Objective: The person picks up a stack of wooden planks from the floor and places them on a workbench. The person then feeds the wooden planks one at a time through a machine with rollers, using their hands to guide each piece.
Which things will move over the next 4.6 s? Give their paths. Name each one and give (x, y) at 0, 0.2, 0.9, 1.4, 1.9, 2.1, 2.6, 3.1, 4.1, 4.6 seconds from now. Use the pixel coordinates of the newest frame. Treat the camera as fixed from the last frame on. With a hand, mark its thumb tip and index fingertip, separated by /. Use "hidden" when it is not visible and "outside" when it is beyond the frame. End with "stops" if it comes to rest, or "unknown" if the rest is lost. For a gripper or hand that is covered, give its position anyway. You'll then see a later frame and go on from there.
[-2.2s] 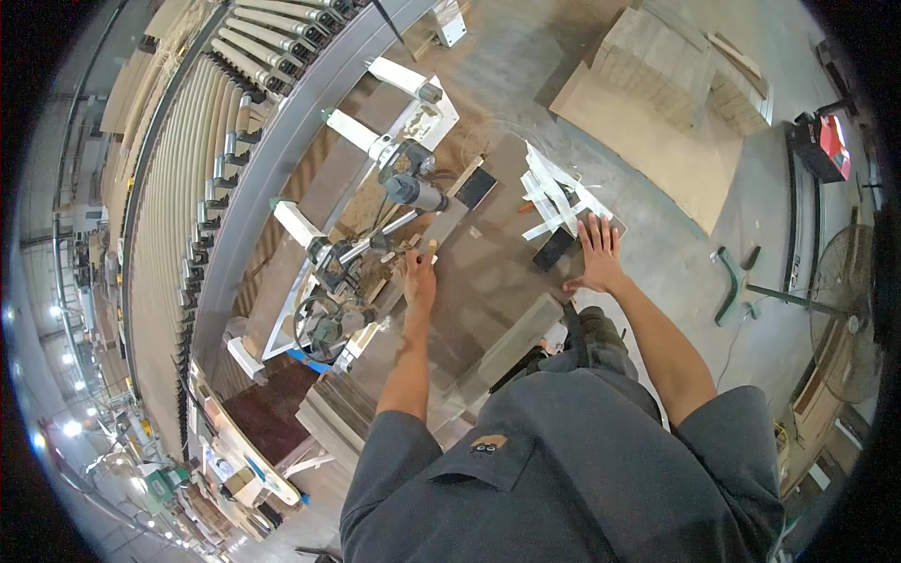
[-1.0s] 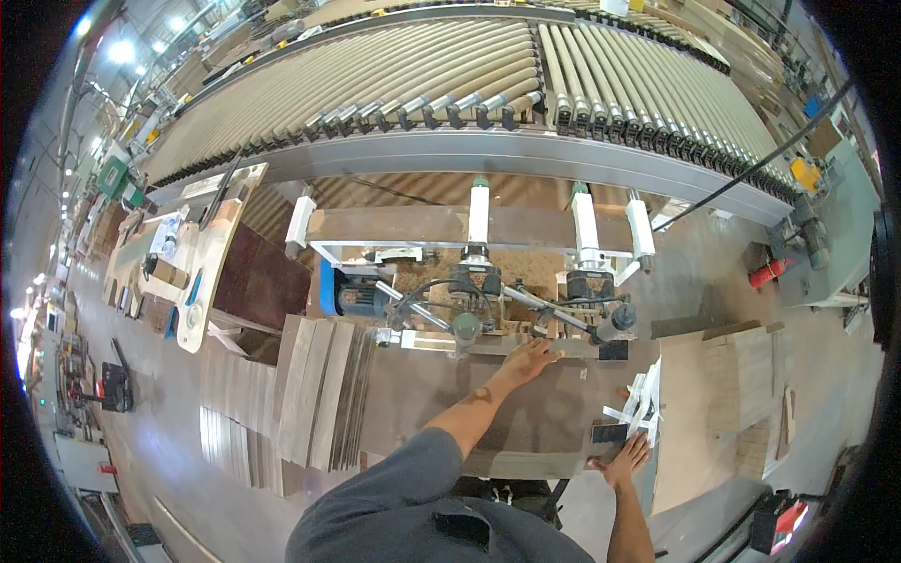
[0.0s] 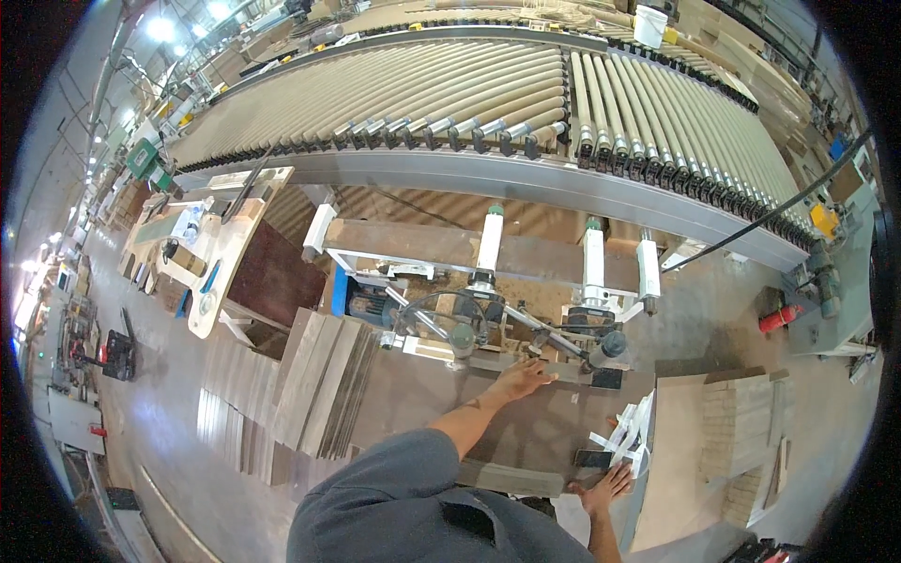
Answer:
grey-brown wooden plank: (528, 367) (533, 371) (532, 370) (526, 371) (503, 403) (475, 405) (333, 398) (320, 391) hidden hidden
grey-brown wooden plank: (504, 479) (504, 479) (504, 479) (504, 479) (504, 479) (504, 479) (504, 479) (504, 479) (531, 375) (530, 368)
left hand: (539, 381)/(556, 375) (542, 382)/(557, 375) (532, 377)/(547, 372) (517, 378)/(524, 358) (494, 404)/(506, 382) (460, 413)/(473, 392) (341, 404)/(333, 383) (432, 442)/(439, 426) (511, 379)/(528, 363) (510, 375)/(529, 363)

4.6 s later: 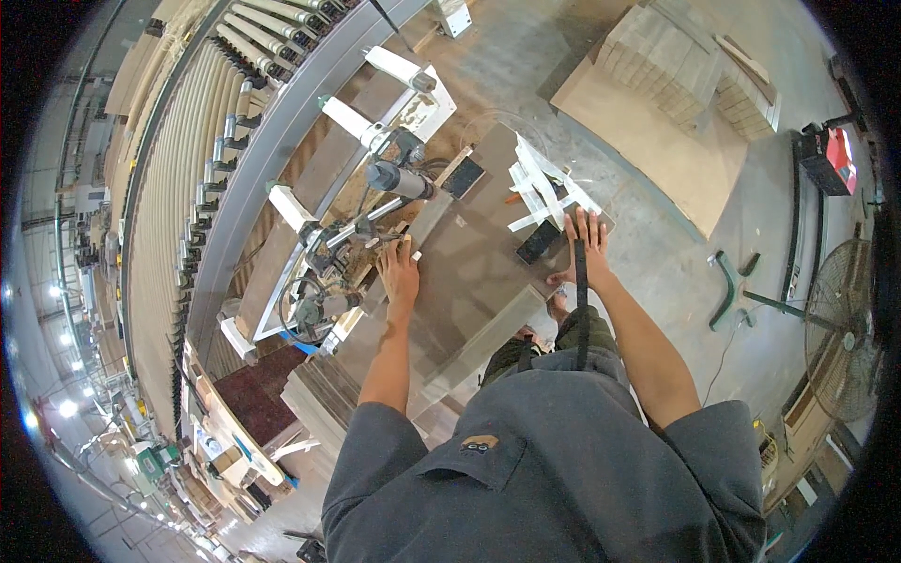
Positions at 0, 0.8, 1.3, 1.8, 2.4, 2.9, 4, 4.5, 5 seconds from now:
grey-brown wooden plank: (411, 239) (418, 235) (415, 243) (413, 242) (411, 240) (411, 242) (410, 240) (417, 245) (399, 311)
left hand: (413, 258)/(408, 237) (421, 249)/(426, 232) (424, 244)/(435, 229) (424, 242)/(434, 228) (424, 242)/(429, 228) (423, 245)/(428, 231) (420, 247)/(419, 228) (419, 263)/(395, 250) (408, 321)/(388, 308)
right hand: (554, 279)/(570, 214) (556, 284)/(575, 216) (577, 274)/(585, 209) (568, 276)/(585, 208) (565, 279)/(581, 210) (560, 281)/(579, 213) (553, 280)/(573, 213) (548, 277)/(569, 210) (556, 267)/(573, 200)

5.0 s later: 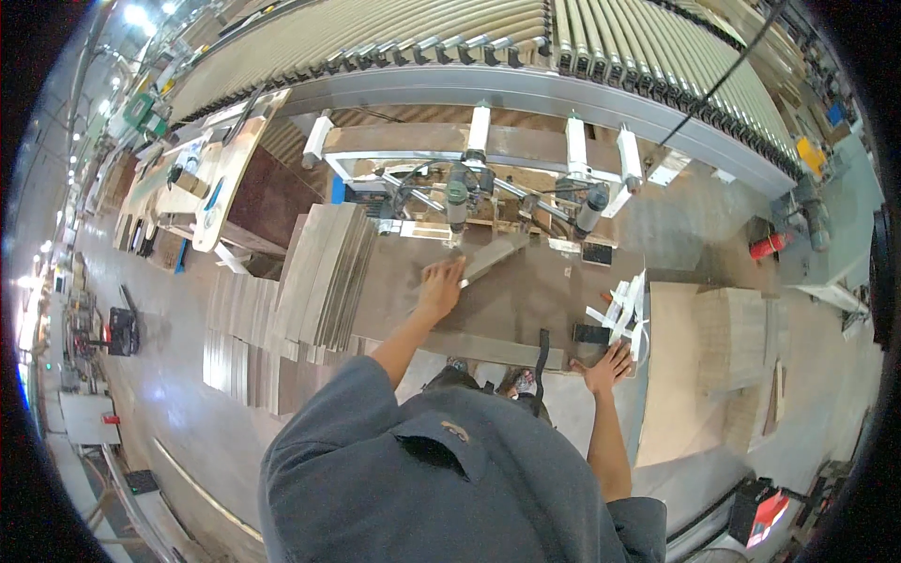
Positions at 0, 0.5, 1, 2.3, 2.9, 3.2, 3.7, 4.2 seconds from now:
grey-brown wooden plank: (469, 267) (376, 280) (376, 266) stops
grey-brown wooden plank: (486, 348) (486, 348) (493, 351) (529, 247) (526, 242) stops
left hand: (458, 281)/(462, 257) (379, 295)/(368, 279) (477, 348)/(487, 329) (511, 261)/(528, 249) (514, 252)/(527, 251) (517, 254)/(535, 253) (525, 258)/(543, 259) (526, 258)/(544, 257)

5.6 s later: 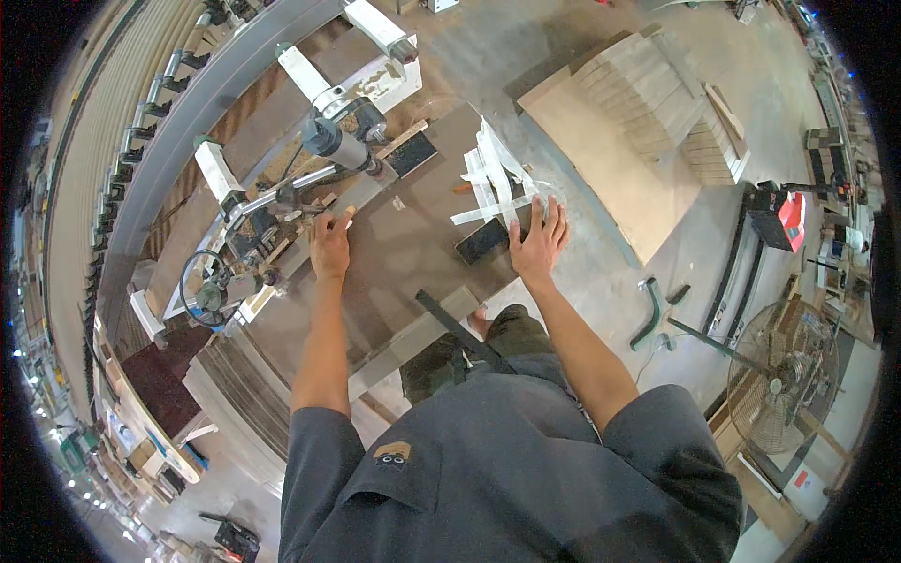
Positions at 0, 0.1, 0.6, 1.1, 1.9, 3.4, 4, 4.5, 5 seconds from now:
grey-brown wooden plank: (338, 215) (338, 215) (343, 213) (343, 215) (343, 214) (343, 218) (337, 219) (327, 227) (333, 307)
left hand: (343, 226)/(351, 213) (343, 228)/(350, 215) (339, 233)/(347, 217) (338, 231)/(344, 213) (336, 233)/(343, 215) (343, 231)/(347, 213) (340, 241)/(323, 226) (349, 242)/(322, 222) (335, 316)/(323, 296)
right hand: (517, 222)/(540, 196) (517, 221)/(539, 195) (512, 222)/(530, 194) (515, 209)/(548, 193) (510, 208)/(545, 195) (482, 217)/(511, 147) (540, 221)/(582, 231) (541, 213)/(582, 229) (540, 213)/(579, 230)

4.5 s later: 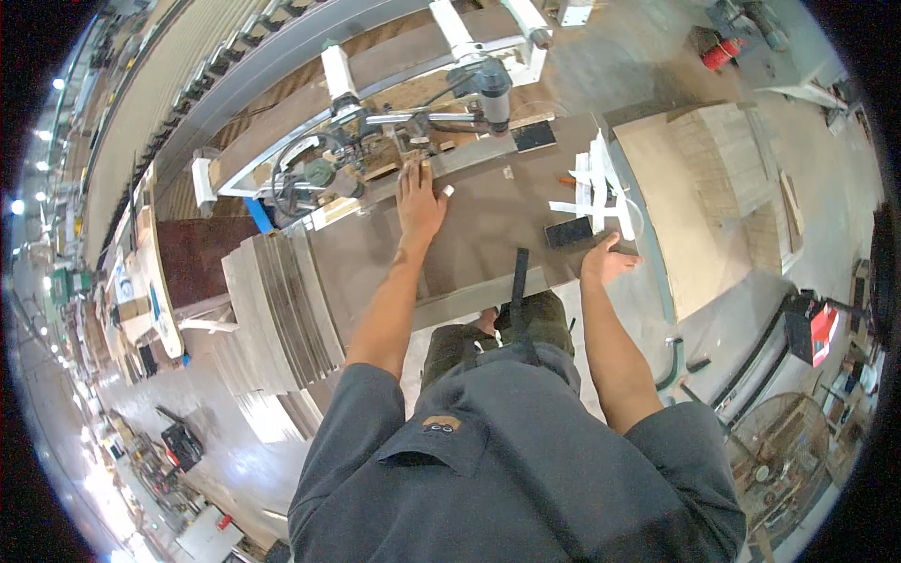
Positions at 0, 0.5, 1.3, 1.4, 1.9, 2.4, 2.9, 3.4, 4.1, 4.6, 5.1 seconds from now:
grey-brown wooden plank: (434, 166) (416, 236) (404, 253) (402, 251) (332, 291) (320, 293) stops
grey-brown wooden plank: (472, 298) (472, 298) (472, 298) (472, 298) (472, 298) (448, 308) (438, 239) (441, 172) stops
left hand: (442, 190)/(425, 163) (403, 250)/(402, 227) (416, 253)/(410, 229) (410, 252)/(406, 229) (344, 305)/(328, 292) (443, 318)/(442, 294) (418, 265)/(422, 239) (428, 189)/(438, 168) (435, 185)/(448, 169) (441, 181)/(454, 168) (442, 178)/(456, 166)

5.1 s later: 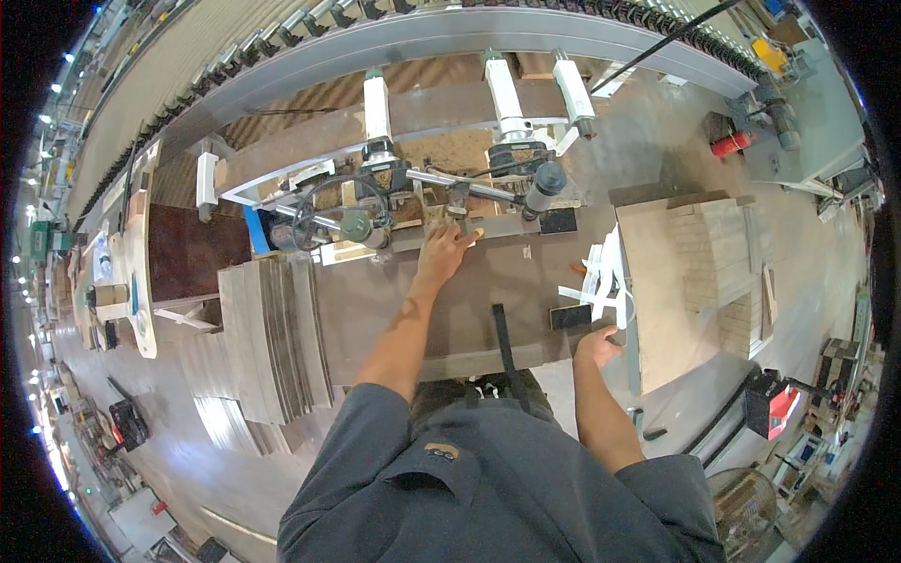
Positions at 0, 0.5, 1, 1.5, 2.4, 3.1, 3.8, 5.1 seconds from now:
grey-brown wooden plank: (462, 231) (459, 228) (462, 226) (463, 228) (374, 310) (320, 329) stops
grey-brown wooden plank: (481, 362) (481, 362) (481, 362) (481, 362) (481, 362) (447, 364) (461, 253) (459, 232)
left hand: (463, 239)/(479, 230) (461, 239)/(477, 230) (461, 240)/(473, 225) (468, 239)/(468, 219) (378, 328)/(366, 305) (444, 367)/(447, 343) (445, 269)/(453, 244) (469, 241)/(485, 228)

